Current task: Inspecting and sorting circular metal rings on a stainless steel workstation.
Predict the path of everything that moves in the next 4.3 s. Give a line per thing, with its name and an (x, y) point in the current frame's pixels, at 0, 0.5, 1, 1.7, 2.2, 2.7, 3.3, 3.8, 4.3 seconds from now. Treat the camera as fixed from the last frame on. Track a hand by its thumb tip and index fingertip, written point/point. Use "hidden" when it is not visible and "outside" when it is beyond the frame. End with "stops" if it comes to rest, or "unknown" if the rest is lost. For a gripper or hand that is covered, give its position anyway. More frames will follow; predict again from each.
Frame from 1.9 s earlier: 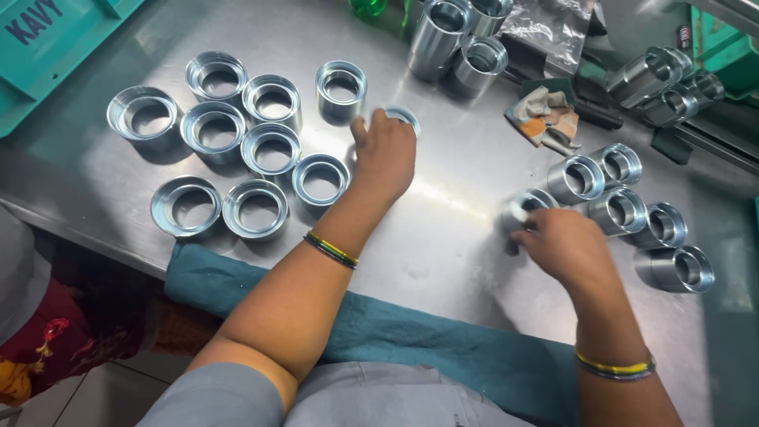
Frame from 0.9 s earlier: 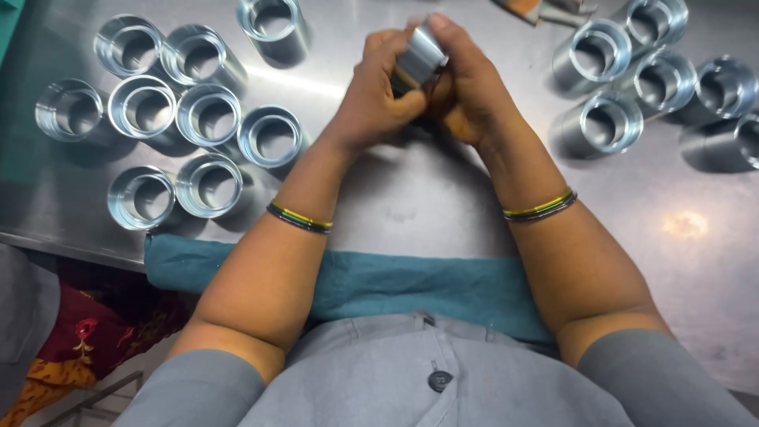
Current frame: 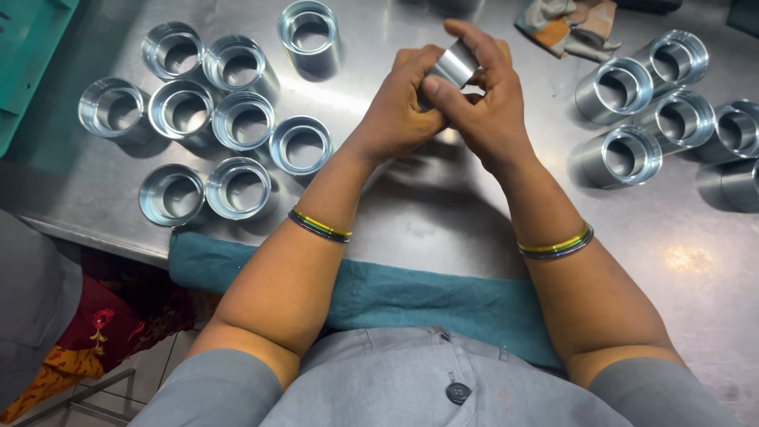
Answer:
shiny steel ring: (454, 68) (445, 71) (463, 79) (652, 93) (695, 97) stops
shiny steel ring: (310, 36) (310, 36) (310, 36) (384, 72) (467, 58) (458, 70) (455, 71) (462, 66) (465, 72)
left hand: (452, 108)/(455, 57) (398, 40)/(431, 61) (407, 32)/(459, 56) (416, 87)/(395, 73) (455, 95)/(459, 41) (454, 104)/(464, 53) (457, 105)/(464, 45) (456, 107)/(461, 39) (475, 105)/(478, 67)
right hand: (458, 60)/(449, 36) (434, 91)/(455, 48) (448, 124)/(456, 78) (629, 125)/(654, 90) (449, 49)/(459, 23) (492, 27)/(458, 47) (492, 35)/(460, 31) (496, 33)/(463, 37) (496, 34)/(455, 61)

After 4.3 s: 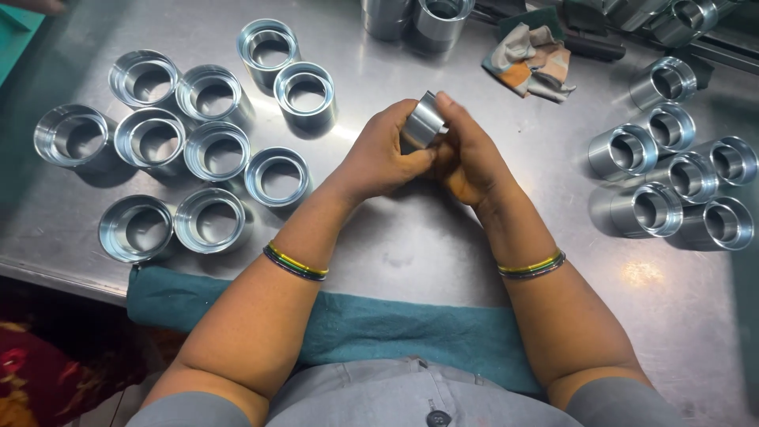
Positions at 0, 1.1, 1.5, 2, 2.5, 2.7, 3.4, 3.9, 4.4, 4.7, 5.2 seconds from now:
shiny steel ring: (425, 121) (397, 131) (405, 123) (424, 119) (436, 118) (436, 117) (436, 130) (429, 129) (519, 156) (595, 116) (620, 117)
shiny steel ring: (306, 97) (306, 97) (306, 97) (306, 97) (306, 97) (306, 97) (306, 97) (306, 97) (306, 97) (323, 103) (392, 117)
patterned white and orange rag: (529, 62) (392, 113) (404, 85) (510, 84) stops
left hand: (434, 156)/(435, 121) (417, 148)/(422, 128) (425, 147)/(425, 125) (425, 153)/(427, 112) (429, 155)/(431, 99) (424, 155)/(429, 100) (396, 102)/(417, 120) (363, 89)/(423, 112) (408, 124)/(391, 102) (381, 122)/(356, 93) (411, 135)/(403, 118)
right hand: (451, 94)/(415, 113) (416, 132)/(419, 125) (425, 113)/(431, 112) (423, 119)/(446, 74) (460, 90)/(423, 102) (450, 103)/(422, 98) (436, 119)/(428, 120) (396, 163)/(401, 107) (492, 160)/(499, 129) (566, 133)/(567, 106) (411, 139)/(431, 95)

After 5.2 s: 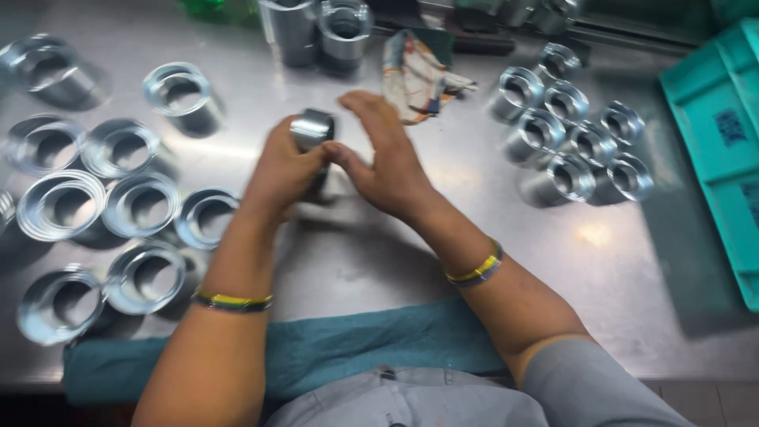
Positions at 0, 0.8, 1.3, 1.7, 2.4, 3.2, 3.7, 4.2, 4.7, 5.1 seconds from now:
shiny steel ring: (312, 133) (350, 135) (351, 134) (348, 138) (320, 136) (314, 136) (325, 140) (335, 143) (337, 166) (336, 172)
left hand: (336, 147)/(325, 131) (356, 174)/(351, 124) (354, 172)/(349, 120) (355, 169)/(347, 122) (280, 117)/(310, 119) (264, 116)/(308, 116) (297, 113)/(310, 110) (315, 121)/(320, 111) (316, 124)/(346, 138) (322, 132)/(348, 154)
right hand: (330, 152)/(341, 107) (357, 127)/(343, 110) (363, 121)/(344, 117) (360, 122)/(350, 109) (325, 176)/(323, 114) (382, 124)/(378, 113) (347, 151)/(344, 137) (354, 159)/(351, 145) (356, 155)/(361, 150) (345, 150)/(350, 142)

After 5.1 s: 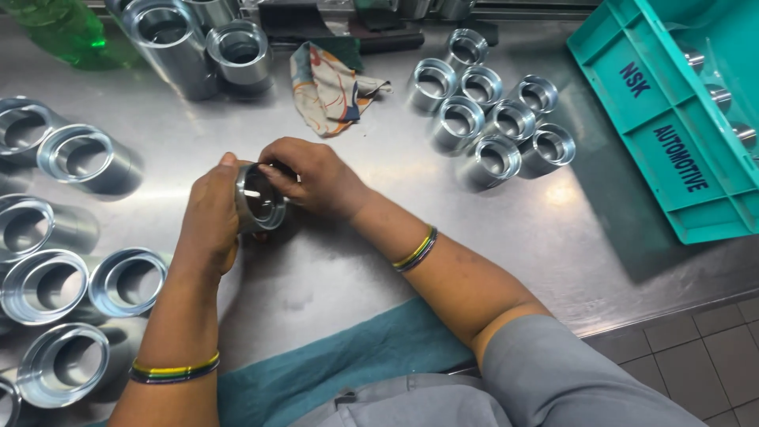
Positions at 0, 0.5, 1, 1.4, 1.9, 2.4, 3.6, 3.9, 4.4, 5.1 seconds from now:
shiny steel ring: (260, 197) (243, 173) (240, 164) (225, 162) (228, 165) (251, 184) (243, 213) (243, 213) (239, 194) (232, 203)
black marker pen: (387, 42) (387, 42) (387, 42) (387, 42) (387, 42) (387, 42) (381, 175) (519, 24) (347, 136) (311, 165)
green marker cap: hidden hidden hidden hidden hidden hidden (348, 204) (254, 164) (229, 165) (235, 167)
left hand: (230, 160)/(267, 176) (228, 158)/(236, 139) (203, 143)/(215, 139) (176, 144)/(204, 142) (199, 143)/(207, 138) (235, 162)/(233, 153) (372, 216)/(350, 213) (284, 171)/(270, 179) (237, 178)/(221, 163) (245, 171)/(230, 164)
right hand: (261, 174)/(264, 163) (266, 183)/(264, 175) (269, 173)/(270, 145) (276, 166)/(268, 144) (270, 183)/(251, 172) (306, 105)/(312, 101) (361, 188)/(355, 182) (547, 1)/(515, 35) (324, 143)/(321, 138) (283, 186)/(286, 175)

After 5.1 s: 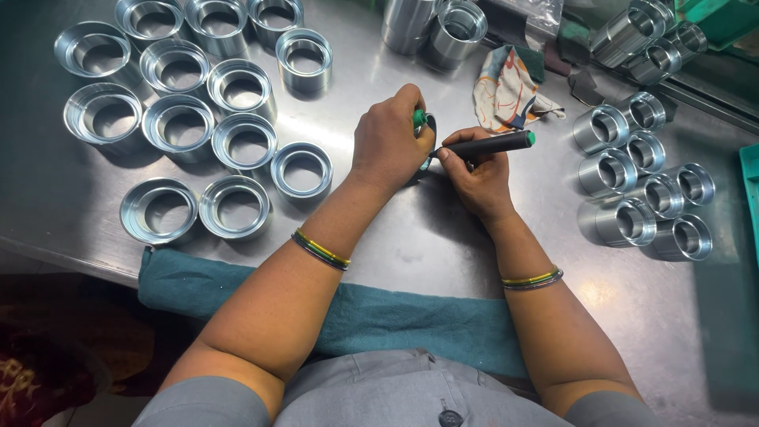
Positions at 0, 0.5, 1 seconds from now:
green marker cap: (420, 119) (406, 111) (410, 115)
left hand: (424, 126)/(419, 114) (425, 106)/(413, 113) (425, 106)/(417, 120)
right hand: (440, 152)/(447, 145) (455, 143)/(463, 133) (438, 143)/(446, 127)

